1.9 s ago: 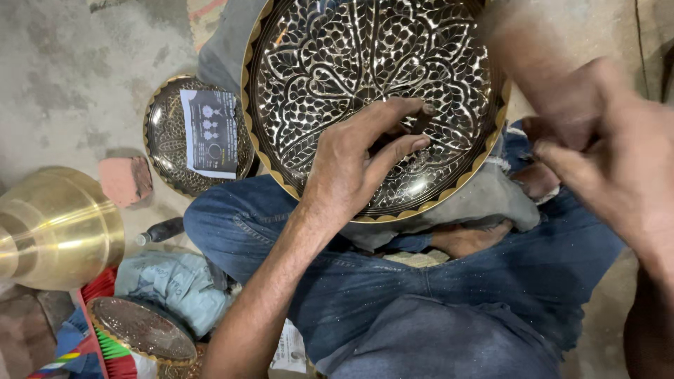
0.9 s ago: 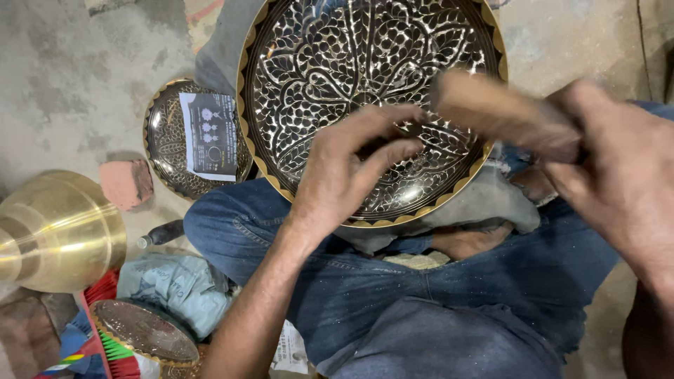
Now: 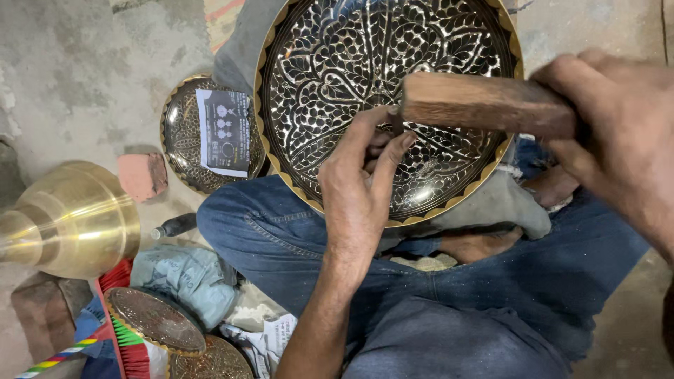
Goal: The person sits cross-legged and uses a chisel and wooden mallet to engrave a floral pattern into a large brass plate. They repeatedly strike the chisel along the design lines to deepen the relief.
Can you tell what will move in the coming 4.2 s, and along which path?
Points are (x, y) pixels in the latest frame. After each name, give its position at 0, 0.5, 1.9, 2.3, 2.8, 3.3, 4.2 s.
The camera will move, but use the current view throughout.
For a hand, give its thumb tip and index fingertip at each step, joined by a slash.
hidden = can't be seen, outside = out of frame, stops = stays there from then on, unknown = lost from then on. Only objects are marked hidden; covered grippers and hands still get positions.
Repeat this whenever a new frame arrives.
large engraved black and brass plate: (386, 99) (386, 99) (386, 99) (386, 99) (382, 101) (377, 97) (371, 105)
wooden block mallet: (490, 104) (469, 87) (480, 67) (483, 88) (530, 81) (503, 61) (519, 102)
small metal chisel: (396, 124) (388, 126) (389, 126) (392, 126) (362, 120) (419, 111) (421, 115)
left hand: (402, 140)/(390, 114) (401, 141)/(386, 112) (395, 144)/(383, 111) (400, 145)/(385, 111) (375, 132)/(364, 105) (421, 135)/(422, 100) (419, 141)/(424, 103)
right hand: (548, 144)/(539, 88) (536, 91)/(518, 56) (527, 125)/(530, 80) (540, 138)/(541, 87) (528, 138)/(560, 88) (497, 121)/(523, 58) (539, 133)/(565, 85)

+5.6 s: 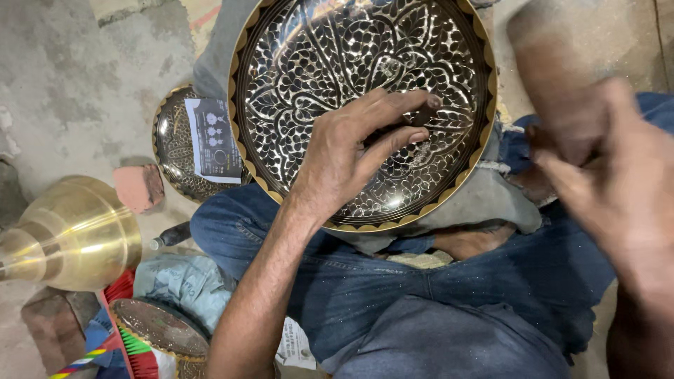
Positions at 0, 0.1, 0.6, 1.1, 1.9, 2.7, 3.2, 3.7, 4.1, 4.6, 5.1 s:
large engraved black and brass plate: (361, 104) (361, 104) (361, 104) (361, 104) (377, 102) (408, 81) (396, 89) stops
wooden block mallet: (556, 82) (510, 116) (544, 94) (556, 101) (527, 83) (544, 58) (512, 54) (477, 50) (457, 45) (459, 74) (458, 55)
small metal chisel: (423, 114) (423, 113) (428, 116) (294, 145) (364, 153) (391, 112) (394, 104) (387, 108) (384, 111) stops
left hand: (415, 141)/(420, 101) (421, 139)/(424, 101) (419, 144)/(428, 104) (302, 147)/(282, 118) (375, 149)/(361, 123) (401, 123)/(386, 94) (403, 122)/(386, 99) (394, 124)/(375, 98) (391, 126)/(373, 100) stops
right hand: (532, 144)/(563, 119) (539, 156)/(564, 127) (538, 164)/(565, 125) (539, 152)/(571, 125) (495, 142)/(523, 118) (528, 117)/(581, 74) (567, 97)/(561, 22) (545, 56)/(530, 5) (524, 77)/(524, 33) (525, 84)/(524, 28) (525, 101)/(529, 40)

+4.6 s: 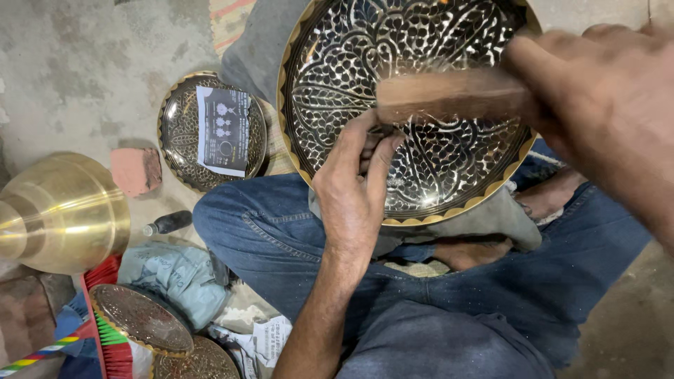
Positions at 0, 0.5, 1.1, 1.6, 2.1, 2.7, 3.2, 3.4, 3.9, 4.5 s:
wooden block mallet: (463, 95) (463, 77) (484, 55) (472, 101) (477, 104) (486, 108) (472, 107) (492, 68) (474, 74) (567, 97)
small metal chisel: (385, 126) (387, 123) (390, 124) (392, 126) (393, 127) (395, 125) (386, 132) (388, 129) (388, 129) (318, 166)
left hand: (391, 141)/(376, 111) (393, 141)/(379, 111) (398, 141)/(382, 112) (398, 140)/(382, 113) (398, 142)/(383, 113) (398, 145)/(386, 115) (389, 145)/(378, 117) (394, 148)/(381, 121) (394, 148)/(381, 121) (333, 167)/(310, 145)
right hand: (524, 111)/(528, 59) (522, 127)/(531, 71) (522, 128)/(520, 70) (529, 129)/(532, 68) (532, 138)/(530, 83) (545, 140)/(535, 90) (533, 144)/(528, 95) (537, 114)/(549, 57) (524, 144)/(525, 87) (547, 146)/(584, 98)

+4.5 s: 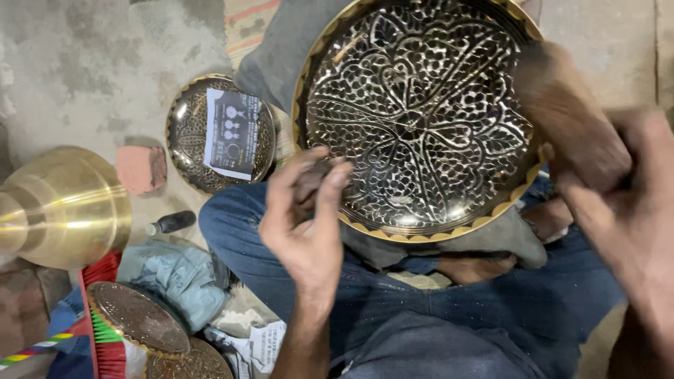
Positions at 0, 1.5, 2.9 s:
wooden block mallet: (572, 116) (479, 88) (507, 58)
small metal chisel: (321, 172) (401, 102) (407, 103)
left hand: (336, 174)/(315, 151) (401, 120)/(401, 99) (407, 126)/(403, 93)
right hand: (550, 163)/(588, 118) (544, 135)/(531, 65) (533, 139)/(549, 69)

